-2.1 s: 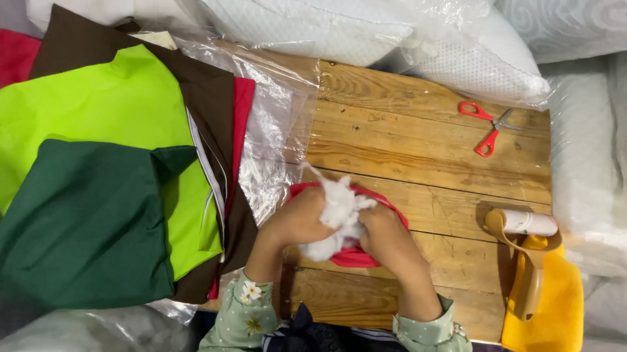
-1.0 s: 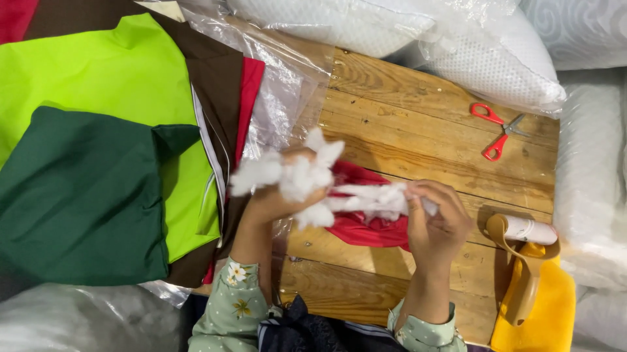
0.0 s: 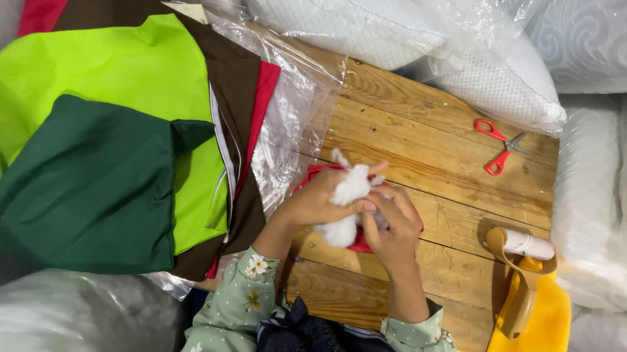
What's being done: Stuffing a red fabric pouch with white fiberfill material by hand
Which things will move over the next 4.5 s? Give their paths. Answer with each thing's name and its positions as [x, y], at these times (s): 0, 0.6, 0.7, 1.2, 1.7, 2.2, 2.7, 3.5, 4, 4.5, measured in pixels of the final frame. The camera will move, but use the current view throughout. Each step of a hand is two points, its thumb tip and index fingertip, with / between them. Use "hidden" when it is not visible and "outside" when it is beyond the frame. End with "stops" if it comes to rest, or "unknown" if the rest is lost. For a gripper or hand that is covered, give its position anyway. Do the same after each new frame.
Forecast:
white fiberfill clump: [348, 202] [332, 191] [336, 192] [336, 189] [342, 199] [349, 204] [364, 212] [367, 208] [377, 206] [353, 203]
left hand: [380, 208]/[376, 196] [331, 168]/[337, 151] [341, 165]/[344, 154] [344, 165]/[360, 151] [340, 163]/[340, 156] [353, 176]/[354, 171] [355, 202]/[366, 183] [375, 183]/[370, 196] [349, 193]/[357, 172] [312, 190]/[307, 172]
right hand: [366, 199]/[362, 197] [416, 210]/[418, 208] [396, 214]/[402, 212] [361, 209]/[368, 195] [375, 203]/[373, 203] [373, 221]/[370, 204] [346, 220]/[352, 192] [357, 211]/[364, 206] [400, 206]/[413, 199] [339, 204]/[334, 199]

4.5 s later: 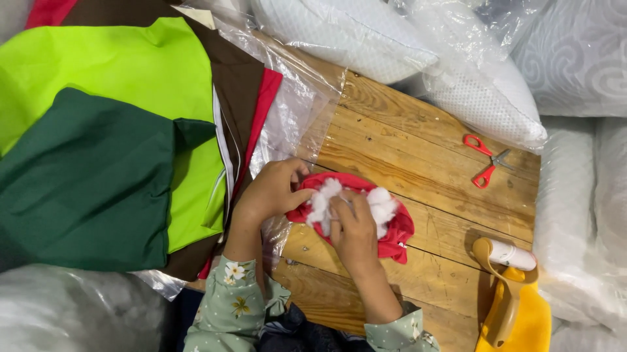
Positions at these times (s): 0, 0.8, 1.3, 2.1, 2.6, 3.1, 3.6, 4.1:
red fabric pouch: [353, 210] [349, 209] [343, 199] [349, 250] [341, 238] [336, 256] [330, 259] outside
white fiberfill clump: [351, 207] [342, 207] [342, 222] [341, 242] [339, 231] [337, 252] stops
left hand: [311, 194]/[306, 177] [305, 181]/[312, 184] [339, 204]/[340, 207] [335, 232]/[335, 227] [301, 213]/[303, 212] [312, 229]/[312, 233] [301, 236]/[315, 214] outside
right hand: [336, 209]/[332, 203] [351, 216]/[346, 203] [345, 226]/[346, 203] [355, 243]/[348, 240] [334, 237]/[320, 234] [400, 262]/[382, 251] [357, 272]/[359, 234] outside

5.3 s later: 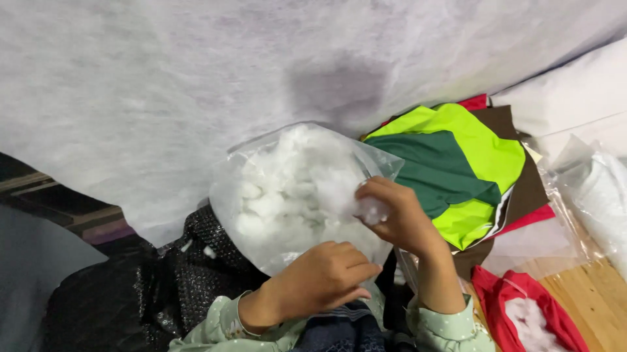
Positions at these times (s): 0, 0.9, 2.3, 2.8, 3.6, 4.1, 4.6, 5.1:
red fabric pouch: [524, 311] [524, 311] [588, 298] [604, 303] [610, 292] [591, 311] [601, 280] outside
white fiberfill clump: [349, 196] [597, 327] [581, 289] [573, 271] [620, 296] [552, 268] [540, 252] [608, 265]
left hand: [367, 297]/[378, 271] [618, 342]/outside [567, 280]/[580, 276] [560, 256]/[566, 261] [605, 284]/outside [554, 266]/[539, 260] [542, 249]/[531, 246] outside
right hand: [352, 214]/[358, 200] [558, 340]/[612, 323] [599, 311]/[607, 296] [589, 305]/[586, 289] outside [555, 279]/[560, 277] [537, 278]/[537, 266] [592, 289]/[594, 281]

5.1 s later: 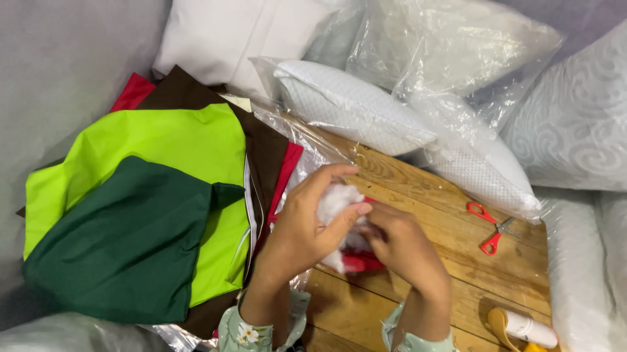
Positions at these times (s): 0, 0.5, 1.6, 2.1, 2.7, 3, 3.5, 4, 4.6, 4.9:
white fiberfill clump: [340, 217] hidden [330, 220] [373, 243] [397, 213] [419, 228] [370, 215] [349, 207] [378, 216] [357, 199]
left hand: [365, 208]/[359, 169] [385, 235]/[395, 209] [365, 190]/[371, 154] [353, 229]/[372, 223] [337, 200]/[335, 187] [387, 240]/[385, 219] [310, 198]/[326, 191] [321, 219]/[335, 177] [344, 222]/[356, 211] [310, 204]/[322, 194]
right hand: [357, 231]/[354, 219] [387, 233]/[382, 232] [362, 243]/[367, 212] [399, 235]/[384, 231] [421, 233]/[416, 226] [392, 230]/[386, 229] [426, 231]/[417, 223] [357, 240]/[356, 221] [388, 219]/[375, 215] [431, 217]/[422, 214]

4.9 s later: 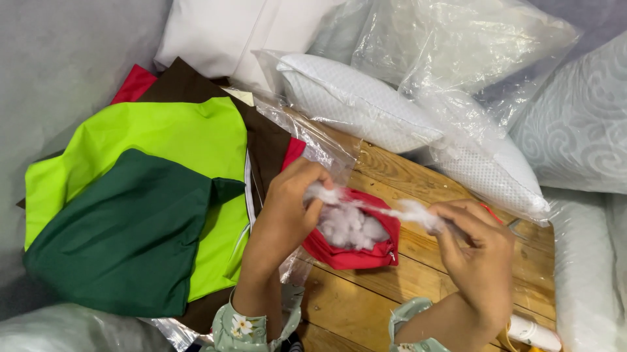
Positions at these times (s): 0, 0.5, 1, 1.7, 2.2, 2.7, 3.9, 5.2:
red fabric pouch: [350, 233] [340, 224] [339, 229] [348, 224] [338, 222] [343, 221] [360, 229] [343, 218]
white fiberfill clump: [361, 207] [347, 215] [339, 220] [355, 220] [341, 220] stops
left hand: [313, 201]/[325, 192] [328, 212]/[332, 211] [335, 204]/[345, 187] [302, 208]/[310, 208] [289, 209]/[297, 187] [306, 191]/[299, 177] [317, 200]/[319, 194] [312, 220]/[320, 184]
right hand: [438, 218]/[428, 214] [358, 222]/[357, 222] [354, 217]/[343, 212] [308, 231]/[309, 223] [349, 237]/[343, 200] [386, 227]/[394, 199] [415, 212]/[408, 208] [355, 253]/[353, 183]

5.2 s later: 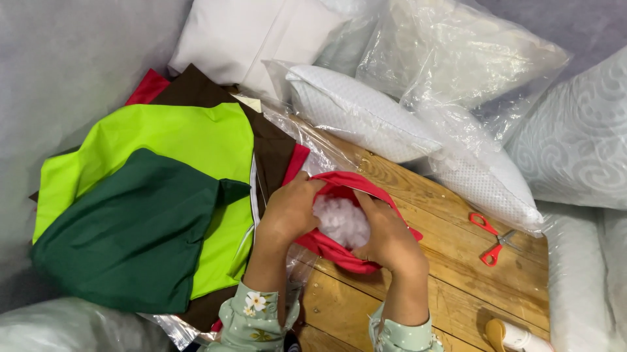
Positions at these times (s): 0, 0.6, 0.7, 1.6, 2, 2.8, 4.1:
red fabric pouch: [345, 222] [344, 223] [344, 224] [332, 225] stops
white fiberfill clump: hidden hidden hidden hidden hidden outside [279, 192]
left hand: [314, 224]/[323, 190] [315, 211]/[310, 180] [313, 226]/[308, 197] outside outside unknown
right hand: [356, 257]/[355, 190] [391, 231]/[386, 216] [408, 250]/[406, 236] outside outside outside [335, 228]/[332, 215]

